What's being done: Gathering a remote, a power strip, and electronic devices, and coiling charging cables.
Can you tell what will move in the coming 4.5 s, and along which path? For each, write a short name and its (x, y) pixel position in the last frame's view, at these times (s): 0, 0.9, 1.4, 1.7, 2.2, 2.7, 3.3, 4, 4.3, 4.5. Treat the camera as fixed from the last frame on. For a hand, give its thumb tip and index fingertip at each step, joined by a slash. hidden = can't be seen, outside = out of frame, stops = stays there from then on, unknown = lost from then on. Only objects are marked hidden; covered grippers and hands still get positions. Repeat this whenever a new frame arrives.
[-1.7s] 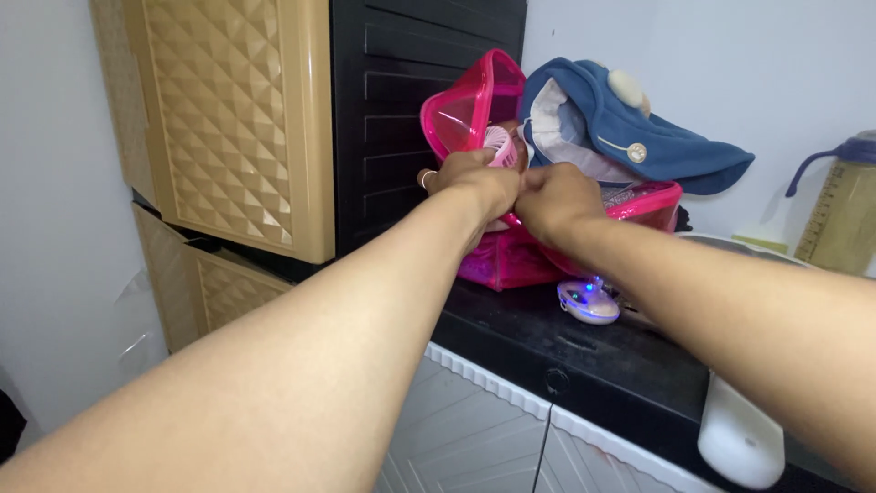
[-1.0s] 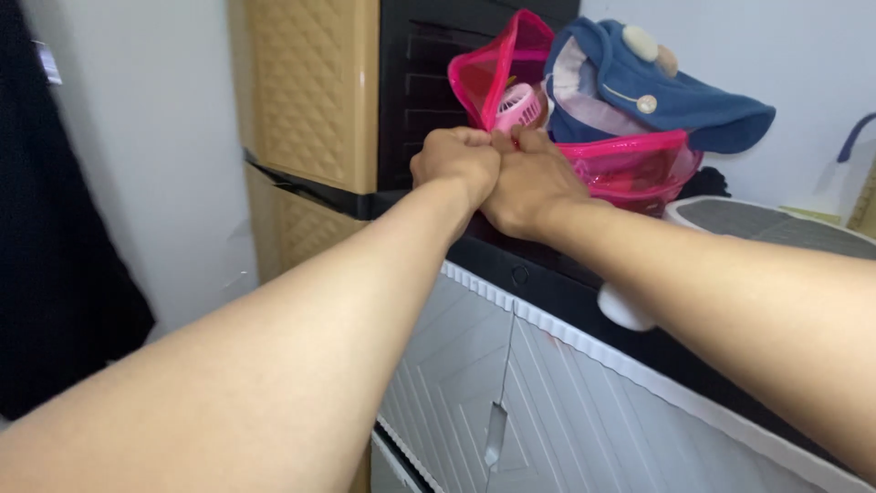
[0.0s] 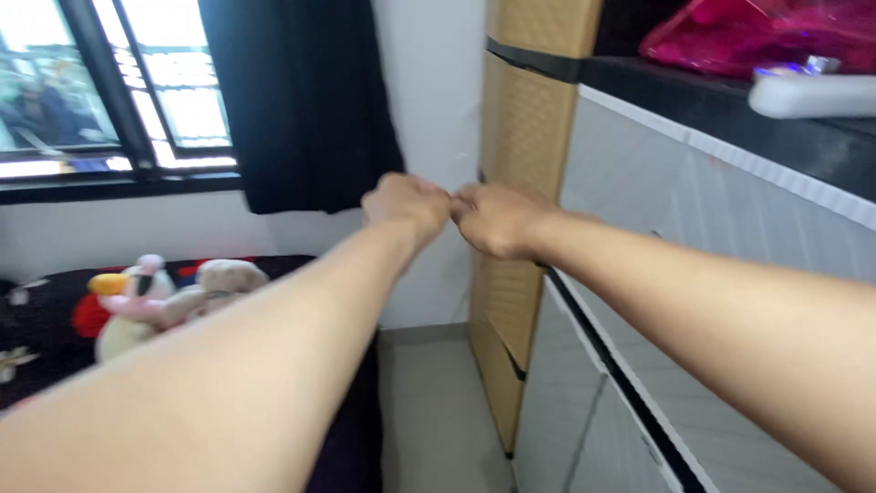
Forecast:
left hand: (442, 198)/(435, 197) outside unknown
right hand: (452, 209)/(454, 203) outside unknown

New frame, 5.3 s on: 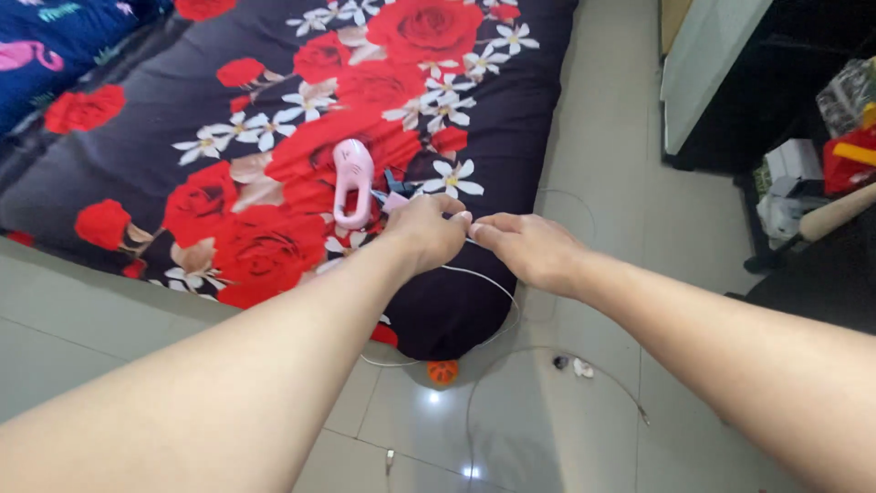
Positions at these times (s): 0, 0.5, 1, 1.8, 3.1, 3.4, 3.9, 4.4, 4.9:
bundle of charging cables with adapters: (476, 260) (476, 260) (476, 260) (476, 260) (524, 196) (520, 172) (522, 156) (526, 135) (492, 104)
left hand: (468, 217)/(461, 214) (488, 269)/(485, 269) (468, 312)/(467, 312) (502, 355)/(494, 351) (495, 229)/(487, 181) (483, 189)/(481, 184) (501, 186)/(490, 191) (496, 161)/(502, 172) (427, 121)/(429, 141)
right hand: (476, 229)/(479, 227) (507, 267)/(505, 272) (515, 294)/(513, 301) (529, 305)/(521, 315) (498, 228)/(512, 192) (508, 212)/(508, 212) (516, 197)/(515, 206) (507, 178)/(499, 178) (490, 137)/(494, 149)

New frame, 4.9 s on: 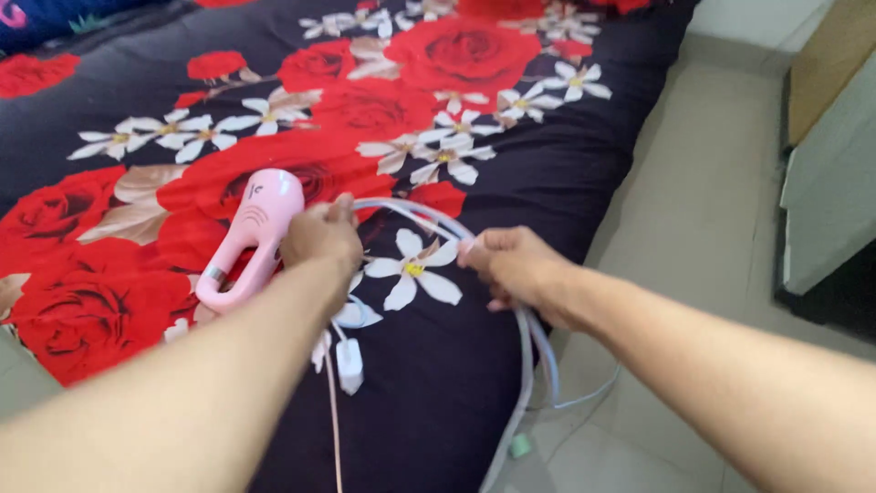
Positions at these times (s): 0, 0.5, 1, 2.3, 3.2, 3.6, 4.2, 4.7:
bundle of charging cables with adapters: (404, 214) (415, 227) (424, 244) (383, 146) hidden hidden hidden hidden
left hand: (354, 195)/(358, 228) (374, 239)/(365, 227) (399, 278)/(387, 242) (332, 111)/(366, 119) unknown
right hand: (460, 248)/(466, 269) (475, 239)/(466, 251) (479, 246)/(468, 257) (437, 144)/(438, 159) unknown

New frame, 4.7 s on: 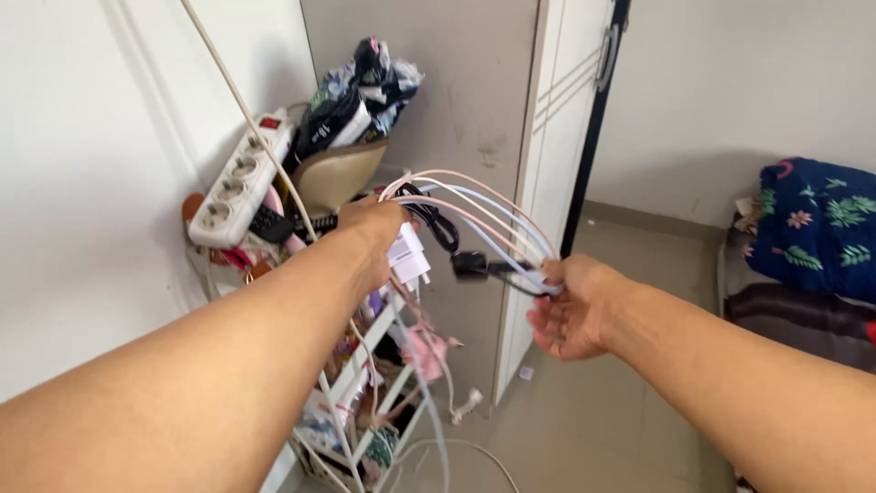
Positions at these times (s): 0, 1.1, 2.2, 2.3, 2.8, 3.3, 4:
bundle of charging cables with adapters: (452, 236) (392, 137) (315, 139) (317, 146) (318, 135) (330, 159) (324, 175)
left hand: (409, 214)/(408, 201) (347, 128)/(347, 120) (272, 176)/(248, 123) (268, 182)/(250, 142) (302, 121)/(267, 96) (338, 162)/(299, 104) (316, 167)/(297, 114)
right hand: (545, 266)/(544, 290) (408, 159)/(377, 166) (339, 117)/(343, 109) (338, 115)/(339, 105) (327, 105)/(327, 99) (334, 150)/(333, 130) (321, 150)/(328, 133)

